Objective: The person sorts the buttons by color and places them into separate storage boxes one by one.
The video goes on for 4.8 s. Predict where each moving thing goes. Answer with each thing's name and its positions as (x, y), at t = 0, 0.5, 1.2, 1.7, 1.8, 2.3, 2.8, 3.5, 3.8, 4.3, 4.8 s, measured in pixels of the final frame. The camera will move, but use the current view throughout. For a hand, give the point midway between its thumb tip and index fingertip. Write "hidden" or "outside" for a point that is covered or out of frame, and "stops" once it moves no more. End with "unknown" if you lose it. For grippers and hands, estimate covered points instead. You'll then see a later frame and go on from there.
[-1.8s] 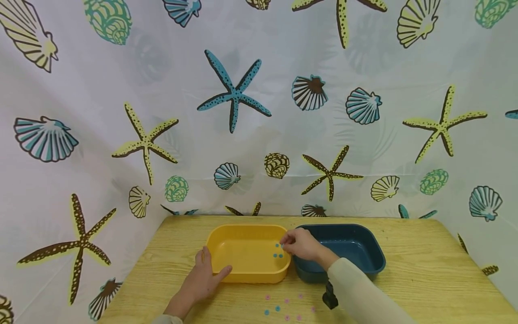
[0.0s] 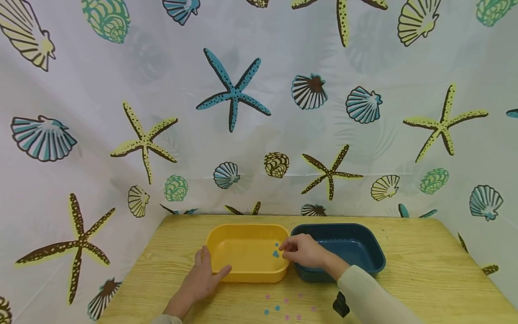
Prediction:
blue button: (278, 308) (278, 308) (278, 308) (278, 308) (278, 308) (276, 308) (276, 308) (276, 307) (277, 304) (282, 295) (281, 274)
right hand: (266, 243) (264, 264) (263, 289) (261, 291) (260, 291) (260, 292) (260, 292) (263, 293) (263, 291) (266, 282) (265, 264)

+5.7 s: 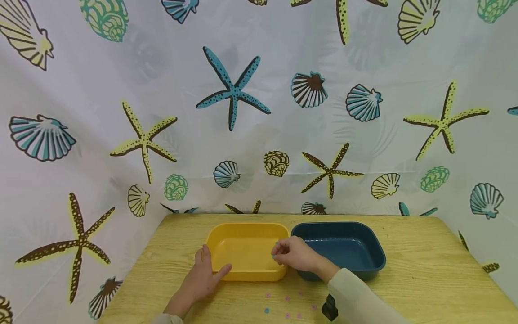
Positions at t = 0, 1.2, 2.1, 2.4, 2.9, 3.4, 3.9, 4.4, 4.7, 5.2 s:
blue button: (274, 257) (270, 245) (271, 253) stops
right hand: (259, 247) (256, 237) (256, 232) (259, 235) (262, 250) (262, 269) (258, 289) (253, 295) stops

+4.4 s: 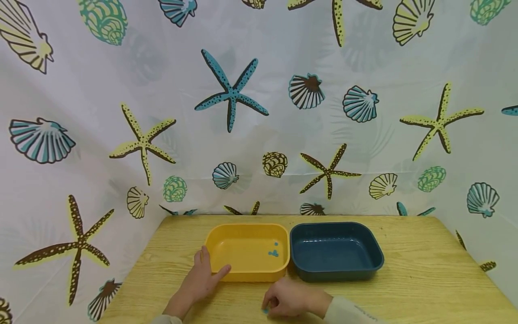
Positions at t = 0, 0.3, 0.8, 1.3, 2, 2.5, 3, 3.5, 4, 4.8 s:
blue button: (265, 310) (265, 310) (265, 310) (265, 309) (269, 304) (278, 287) (280, 265) (277, 254) (275, 248) (271, 244)
right hand: (252, 296) (252, 296) (251, 296) (251, 295) (257, 291) (262, 275) (264, 256) (262, 245) (260, 240) (257, 236)

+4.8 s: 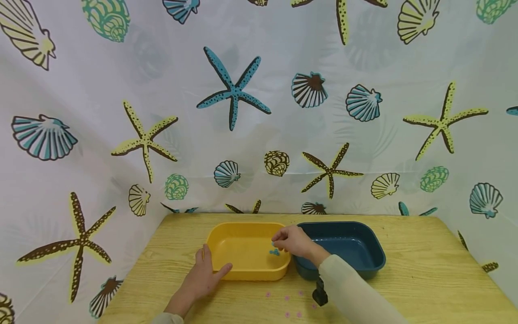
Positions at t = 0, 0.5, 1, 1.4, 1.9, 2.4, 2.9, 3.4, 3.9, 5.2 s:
blue button: (273, 243) (270, 243) (268, 259) stops
left hand: (209, 244) (210, 244) (209, 244) (209, 243) (209, 243) (229, 246) (253, 275) (255, 283) stops
right hand: (258, 234) (256, 234) (256, 235) (260, 238) (276, 238) (302, 236) (330, 238) (345, 242) stops

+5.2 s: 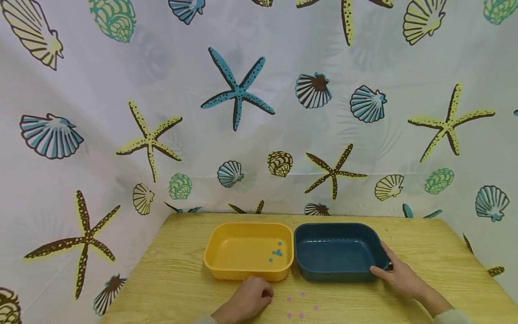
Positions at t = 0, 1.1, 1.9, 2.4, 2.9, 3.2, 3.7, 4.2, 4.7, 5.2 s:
pink button: (272, 296) (285, 283) (293, 260) (302, 253) (306, 246) (306, 243) (306, 240) (305, 244) (303, 247) (301, 251)
left hand: (259, 286) (269, 273) (277, 252) (285, 244) (289, 238) (288, 236) (288, 233) (286, 232) (288, 240) (286, 268)

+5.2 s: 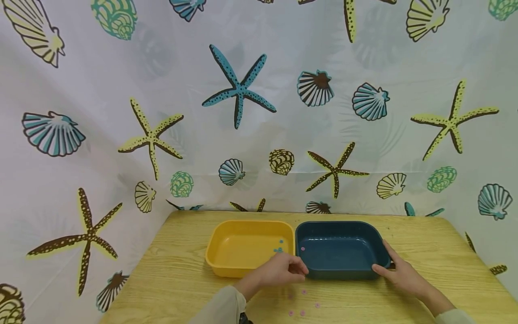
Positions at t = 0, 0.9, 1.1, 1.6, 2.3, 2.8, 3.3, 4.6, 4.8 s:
pink button: (291, 313) (291, 313) (291, 313) (292, 313) (291, 314) (291, 312) (291, 305) (292, 280) (295, 275)
left hand: (288, 265) (274, 296) (274, 298) (275, 299) (276, 299) (274, 297) (274, 290) (277, 268) (279, 265)

